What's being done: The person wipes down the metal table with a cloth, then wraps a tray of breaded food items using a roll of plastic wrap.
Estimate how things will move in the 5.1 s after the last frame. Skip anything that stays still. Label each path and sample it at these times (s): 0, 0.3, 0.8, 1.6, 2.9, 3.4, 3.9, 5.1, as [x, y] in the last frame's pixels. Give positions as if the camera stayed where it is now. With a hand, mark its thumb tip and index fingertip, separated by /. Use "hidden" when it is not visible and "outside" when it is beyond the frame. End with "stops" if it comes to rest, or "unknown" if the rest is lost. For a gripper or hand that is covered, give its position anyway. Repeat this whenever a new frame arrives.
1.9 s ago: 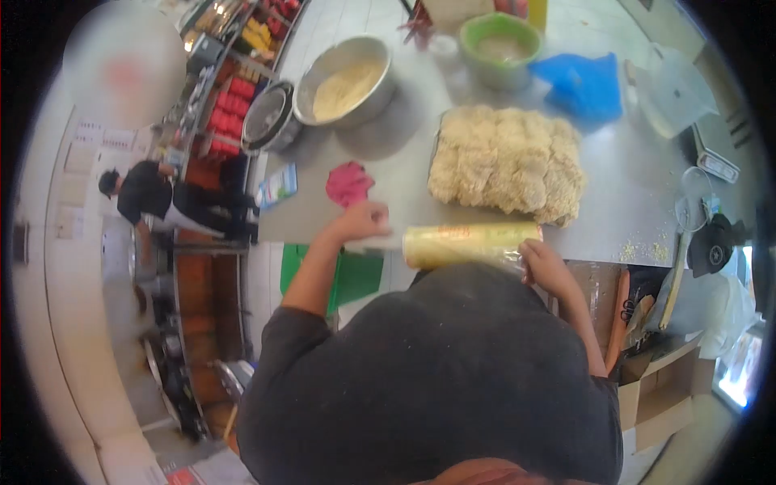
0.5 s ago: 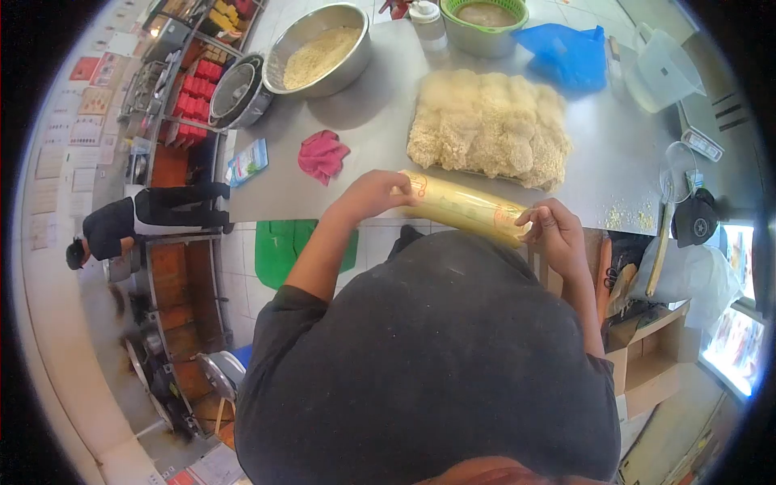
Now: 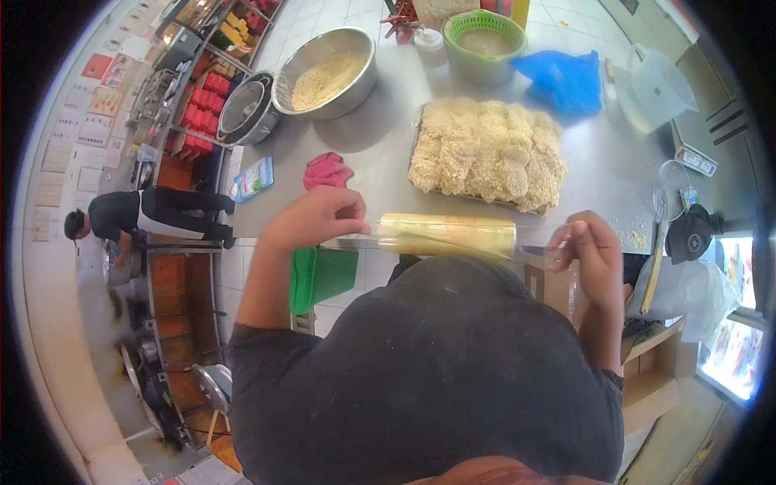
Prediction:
yellow roll of plastic wrap: [447, 235] [439, 229] [412, 204] [429, 181] stops
tray of breaded food: [487, 154] [487, 154] [487, 154] [487, 154] [482, 150] [479, 151] [470, 95] [428, 187]
left hand: [365, 230]/[352, 223] [286, 212]/[267, 199] [372, 0]/[368, 2] [414, 110]/[419, 110] [414, 117]/[419, 128] [417, 114]/[416, 122] [388, 56]/[388, 65] [360, 168]/[361, 178]
right hand: [579, 219]/[562, 231] [704, 210]/[673, 210] [550, 12]/[542, 8] [523, 110]/[516, 113] [557, 147]/[548, 145] [550, 150]/[545, 148] [562, 98]/[559, 97] [502, 173]/[494, 175]

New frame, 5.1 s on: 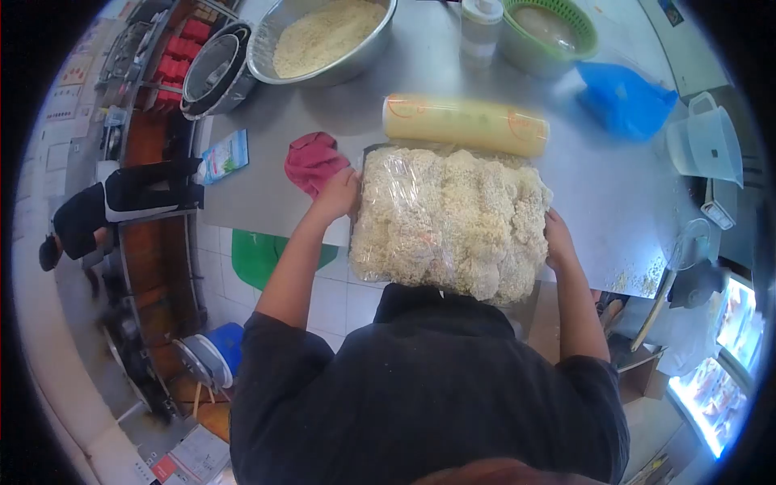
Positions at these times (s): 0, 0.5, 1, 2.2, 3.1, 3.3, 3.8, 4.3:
yellow roll of plastic wrap: [467, 125] [472, 118] [492, 135] [449, 291] [449, 277] stops
tray of breaded food: [450, 222] [451, 220] [451, 220] [451, 220] [457, 197] [456, 196] [458, 140] [414, 139]
left hand: [358, 171]/[358, 181] [388, 94]/[383, 99] [338, 92]/[360, 103] [379, 280]/[377, 276] [358, 173]/[366, 177] [367, 160]/[379, 174] [340, 107]/[353, 111] [224, 108]/[247, 102]
right hand: [537, 208]/[526, 203] [557, 128]/[554, 133] [647, 170]/[624, 153] [506, 328]/[516, 314] [560, 202]/[537, 206] [552, 188]/[523, 195] [581, 145]/[561, 147] [618, 152]/[583, 124]

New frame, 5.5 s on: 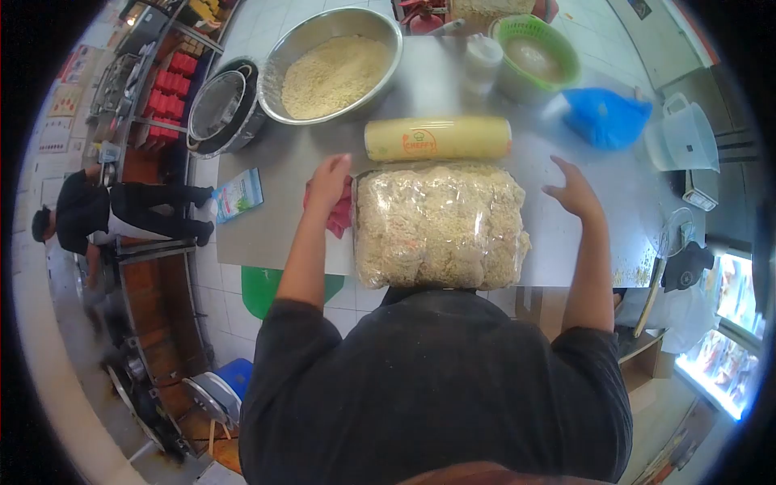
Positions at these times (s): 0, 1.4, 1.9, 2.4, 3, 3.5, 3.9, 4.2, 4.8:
yellow roll of plastic wrap: [438, 138] [450, 286] [444, 296] [433, 304] [420, 311] [429, 304] [431, 306] stops
left hand: [345, 158]/[346, 160] [400, 284]/[387, 270] [385, 285]/[383, 289] [389, 299]/[377, 298] [387, 286]/[373, 275] [433, 285]/[437, 275] [432, 301]/[435, 292] [436, 294]/[438, 284] [431, 282]/[429, 275]
right hand: [545, 175]/[554, 158] [505, 287]/[509, 272] [500, 287]/[504, 280] [493, 288]/[508, 296] [468, 289]/[478, 280] [436, 291]/[448, 284] [446, 304]/[449, 294] [465, 299]/[472, 289] [527, 231]/[515, 230]

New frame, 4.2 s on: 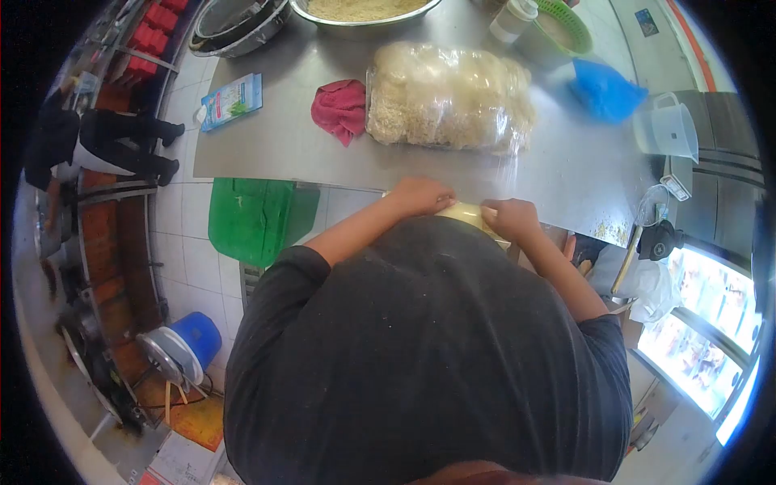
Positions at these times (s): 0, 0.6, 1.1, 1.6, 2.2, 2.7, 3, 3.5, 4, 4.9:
yellow roll of plastic wrap: [451, 215] [450, 216] [447, 210] [447, 210] [432, 208] [430, 208] [432, 207] [443, 213] stops
tray of breaded food: [449, 98] [449, 98] [449, 98] [449, 98] [449, 98] [449, 98] [448, 101] [452, 103] [458, 110] [462, 107]
left hand: [452, 205]/[450, 199] [446, 194]/[441, 190] [457, 178]/[445, 184] [437, 193]/[428, 186] [426, 165]/[417, 163] [388, 156]/[389, 138] [359, 130]/[365, 127] [373, 142]/[378, 144] [359, 107]/[360, 112] [394, 213]/[381, 217]
right hand: [483, 212]/[486, 206] [532, 166]/[519, 165] [473, 161]/[471, 160] [478, 157]/[476, 153] [439, 177]/[433, 180] [422, 193]/[418, 189] [426, 186]/[423, 184] [482, 156]/[475, 151] [510, 155]/[500, 151] [503, 221]/[492, 220]

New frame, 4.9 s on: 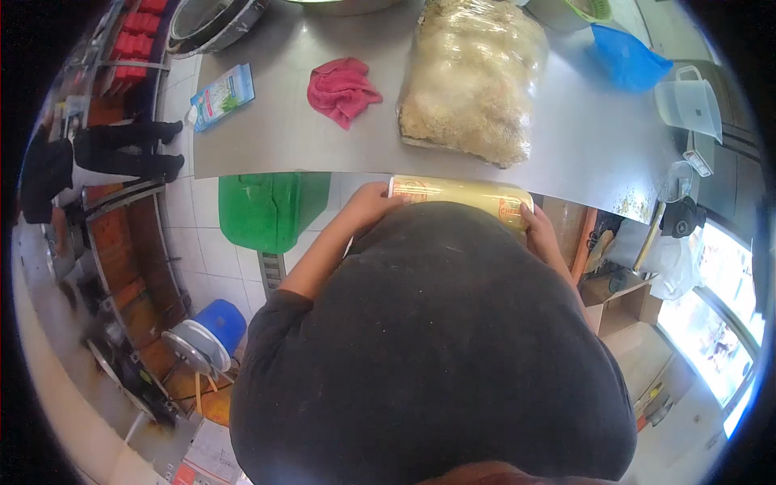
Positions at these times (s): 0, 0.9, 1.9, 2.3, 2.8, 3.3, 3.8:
yellow roll of plastic wrap: [461, 199] [463, 182] [441, 184] [440, 190] [439, 186] [455, 182] [449, 174]
left hand: [407, 200]/[393, 203] [423, 163]/[420, 154] [400, 184]/[398, 182] [402, 185]/[397, 181] [402, 192]/[404, 180] [404, 189]/[404, 181] [403, 171]/[401, 164]
right hand: [524, 203]/[513, 200] [508, 185]/[516, 185] [440, 187]/[441, 182] [424, 194]/[422, 185] [443, 179]/[447, 174] [475, 195]/[477, 191] [462, 189]/[464, 182]

